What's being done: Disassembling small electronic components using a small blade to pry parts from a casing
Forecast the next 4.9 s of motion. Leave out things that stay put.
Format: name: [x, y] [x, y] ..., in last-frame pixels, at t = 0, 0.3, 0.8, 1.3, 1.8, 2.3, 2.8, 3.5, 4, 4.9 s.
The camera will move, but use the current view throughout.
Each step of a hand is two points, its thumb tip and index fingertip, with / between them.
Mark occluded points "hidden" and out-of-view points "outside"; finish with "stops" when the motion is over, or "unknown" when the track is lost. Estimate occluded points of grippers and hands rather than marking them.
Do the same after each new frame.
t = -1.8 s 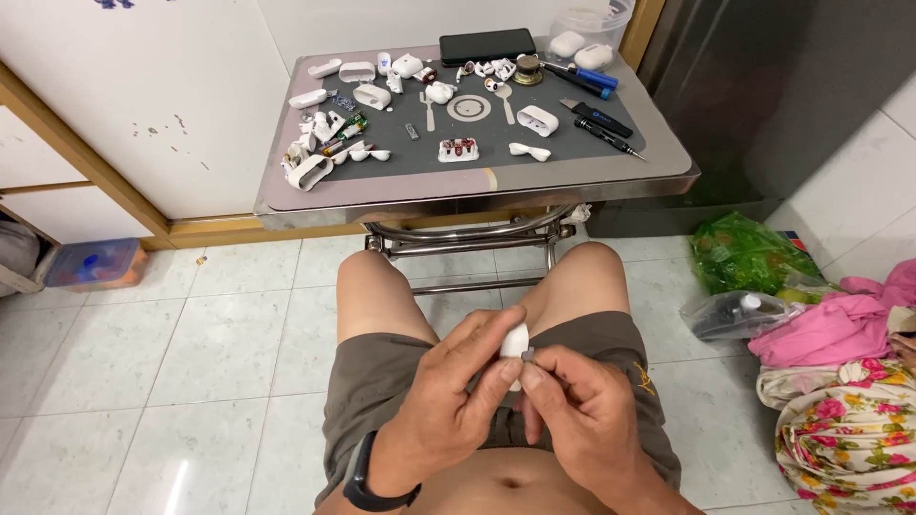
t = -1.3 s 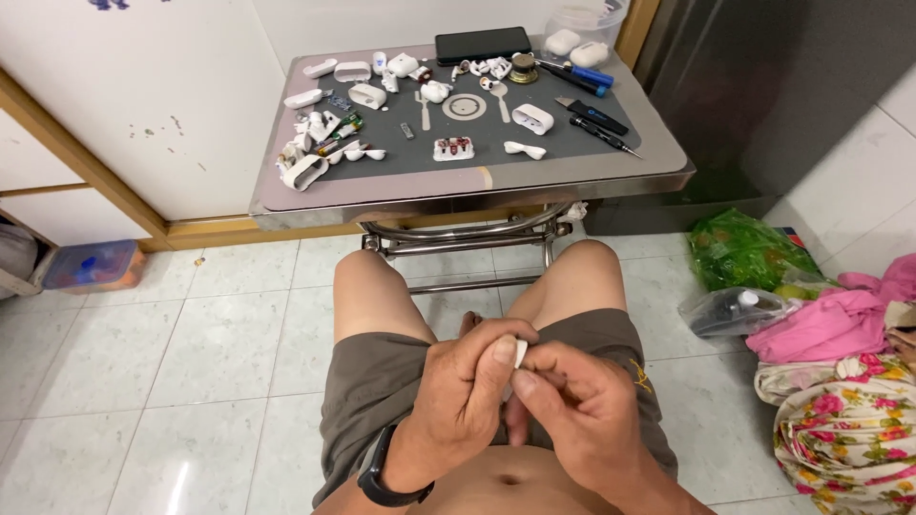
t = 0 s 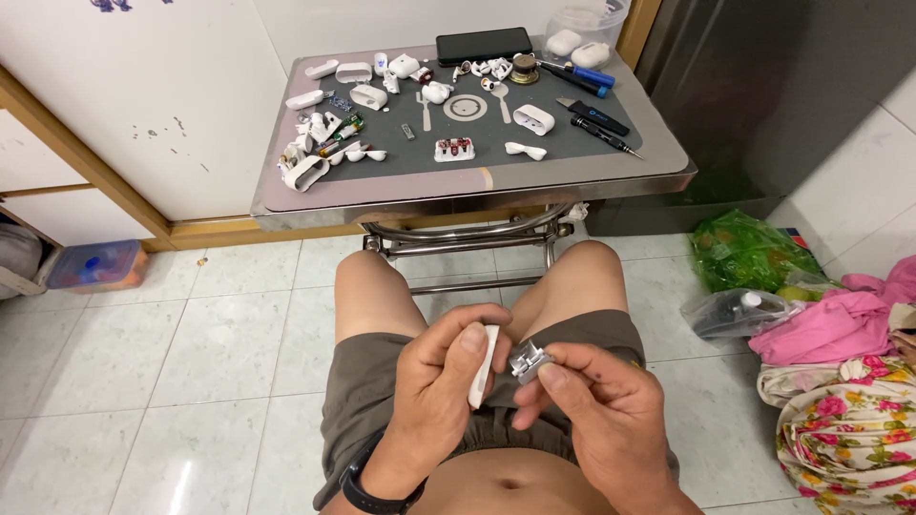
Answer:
white earbud case lid shell: [484, 365] [488, 364] [491, 377] [490, 378] [483, 367] [461, 355] [449, 361] [552, 420] [555, 421] [479, 112]
small silver metal hinge: [528, 362] [528, 366] [535, 371] [531, 370] [525, 377] [523, 378] [515, 377] [542, 304] [595, 312] [625, 93]
left hand: [476, 334]/[509, 317] [480, 332]/[512, 318] [511, 376]/[524, 363] [516, 384]/[524, 347] [468, 323]/[512, 326] [441, 304]/[489, 324] [441, 311]/[479, 334] [532, 341]/[539, 336] [532, 413]/[544, 407] [464, 122]/[477, 115]
right hand: [553, 381]/[540, 357] [552, 381]/[537, 366] [565, 377]/[539, 365] [557, 374]/[535, 363] [548, 390]/[537, 369] [538, 389]/[527, 368] [532, 388]/[518, 368] [564, 327]/[564, 305] [612, 314]/[603, 307] [630, 97]/[630, 97]

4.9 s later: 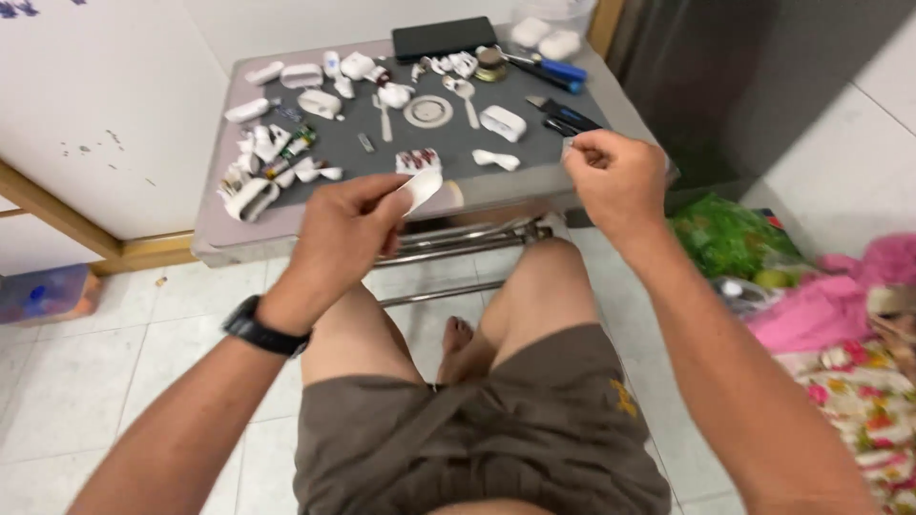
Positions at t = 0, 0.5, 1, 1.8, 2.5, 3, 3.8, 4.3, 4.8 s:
white earbud case lid shell: [419, 189] [439, 144] [445, 138] [439, 139] [434, 147] [435, 158] [435, 148] [419, 148] [414, 149]
small silver metal hinge: [568, 145] [519, 160] stops
left hand: [405, 203]/[418, 190] [425, 151]/[438, 144] [428, 141]/[450, 151] [426, 146]/[445, 142] [429, 157]/[439, 146] [434, 167]/[438, 156] [434, 161]/[429, 143] [416, 156]/[417, 146] [412, 159]/[413, 146]
right hand: [573, 159]/[572, 158] [533, 190]/[538, 179] unknown

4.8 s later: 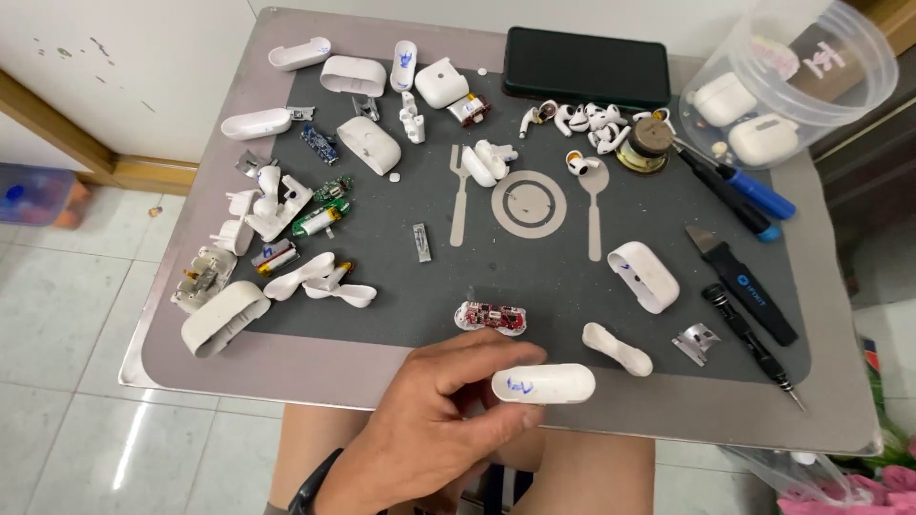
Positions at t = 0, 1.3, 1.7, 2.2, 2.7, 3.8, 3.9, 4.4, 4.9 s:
white earbud case lid shell: [544, 383] [597, 322] [580, 333] [583, 336] [595, 336] [586, 314] [579, 323] [594, 315] [628, 320]
small silver metal hinge: [696, 342] [696, 342] [696, 342] [696, 342] [708, 333] [574, 328] [567, 331] [582, 320] [597, 323]
white contoured inner lid insert: [617, 349] [648, 327] [657, 353] [634, 333] stops
left hand: [533, 418]/[544, 365] [607, 370]/[603, 339] [593, 366]/[572, 330] [596, 368]/[570, 311] [603, 369]/[586, 314] [565, 346]/[564, 309] [561, 343]/[561, 311] [583, 342]/[591, 301] [616, 359]/[655, 326]

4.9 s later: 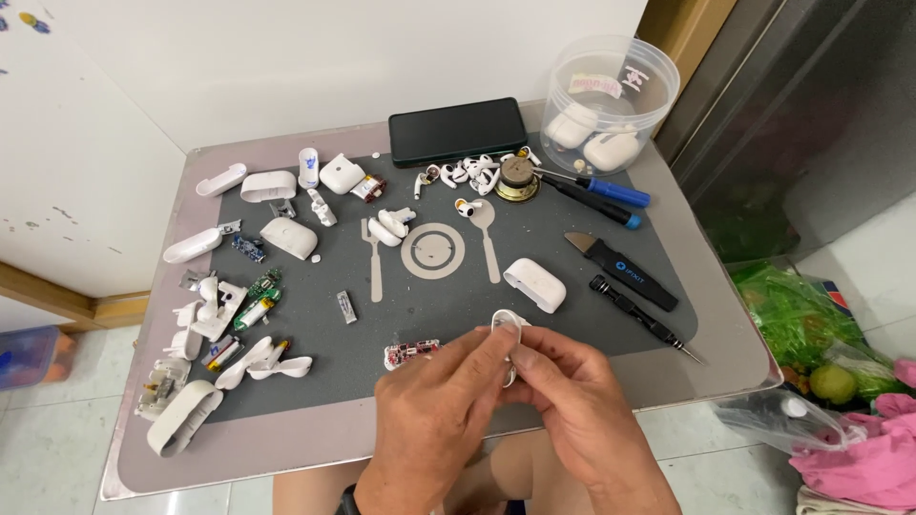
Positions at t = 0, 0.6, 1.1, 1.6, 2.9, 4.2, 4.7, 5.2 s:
white earbud case lid shell: [505, 332] [508, 334] [507, 349] [519, 346] [510, 334] [511, 349] [518, 350] [492, 345]
small silver metal hinge: [492, 340] [510, 339] [503, 344] [514, 355] hidden [521, 374] [517, 373] [497, 364]
left hand: [496, 366]/[505, 332] [493, 356]/[501, 346] [490, 361]/[501, 369] [497, 372]/[507, 357] [500, 356]/[492, 324] [499, 380]/[487, 322] [491, 394]/[514, 343] [473, 372]/[485, 325]
right hand: [522, 356]/[498, 339] [525, 362]/[506, 320] [528, 372]/[505, 322] [512, 386]/[506, 322] [525, 356]/[518, 319] [539, 385]/[530, 368] [533, 390]/[531, 367] [516, 379]/[522, 362]

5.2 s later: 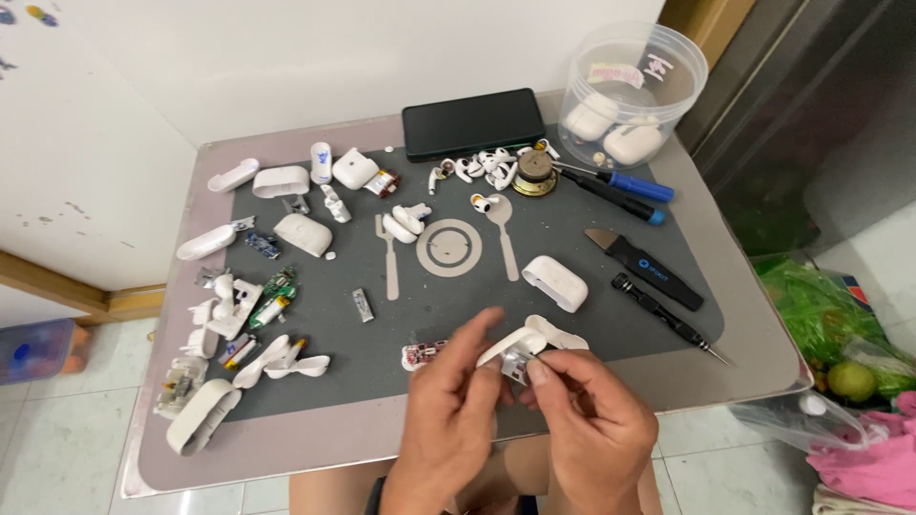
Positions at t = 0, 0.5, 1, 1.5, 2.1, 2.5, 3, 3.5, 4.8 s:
white earbud case lid shell: [511, 343] [508, 344] [508, 336] [505, 333] [502, 332] [509, 334] [507, 339] [532, 380] [509, 350]
small silver metal hinge: [517, 363] [506, 370] [515, 347] [523, 339] [519, 346] [523, 340] [514, 350] [536, 397] [508, 354]
left hand: [491, 372]/[504, 323] [488, 374]/[499, 325] [487, 364]/[499, 324] [496, 367]/[498, 328] [487, 359]/[484, 325] [493, 360]/[499, 327] [499, 356]/[509, 330] [524, 377]/[529, 368] [506, 388]/[499, 341]
right hand: [536, 378]/[541, 361] [518, 390]/[510, 377] [519, 376]/[522, 369] [510, 366]/[518, 362] [512, 373]/[517, 368] [520, 368]/[525, 372] [518, 381]/[523, 379] [555, 391]/[543, 370] [516, 380]/[516, 342]

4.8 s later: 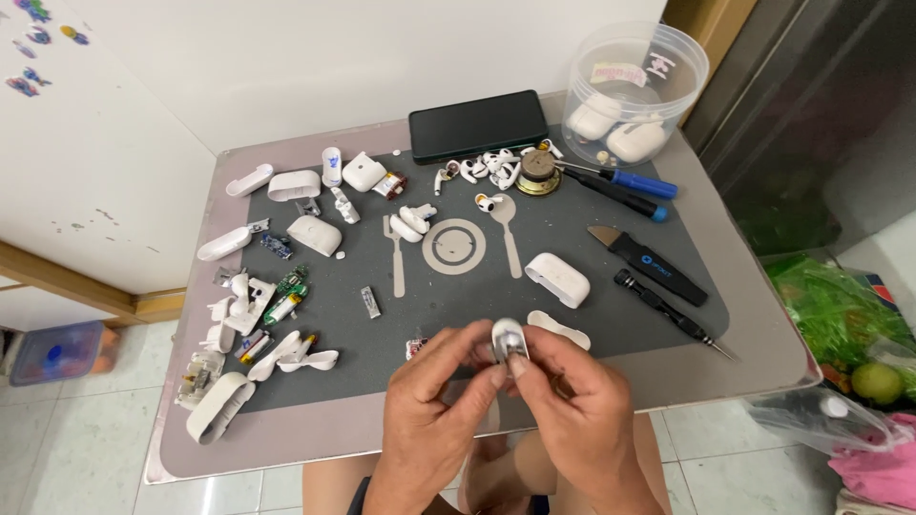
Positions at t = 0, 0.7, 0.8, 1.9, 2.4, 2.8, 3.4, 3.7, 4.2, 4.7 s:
white earbud case lid shell: [510, 342] [505, 348] [504, 351] [502, 348] [504, 345] [516, 337] [533, 339] [536, 344] [510, 350] [506, 351]
small silver metal hinge: [508, 346] [498, 351] [495, 347] [495, 345] [501, 343] [515, 349] [543, 342] [546, 346] [508, 356] [503, 354]
left hand: [505, 378]/[499, 332] [494, 370]/[494, 355] [494, 371]/[494, 355] [487, 367]/[491, 349] [493, 369]/[496, 362] [512, 384]/[506, 366] [504, 389]/[506, 376] [504, 385]/[510, 375] [507, 378]/[498, 349] [499, 373]/[499, 344]
right hand: [517, 371]/[517, 335] [507, 373]/[518, 334] [514, 376]/[518, 335] [517, 373]/[518, 336] [517, 374]/[513, 335] [528, 360]/[523, 331] [549, 340]/[521, 334] [551, 342]/[520, 338] [522, 373]/[529, 346] [517, 369]/[525, 344]

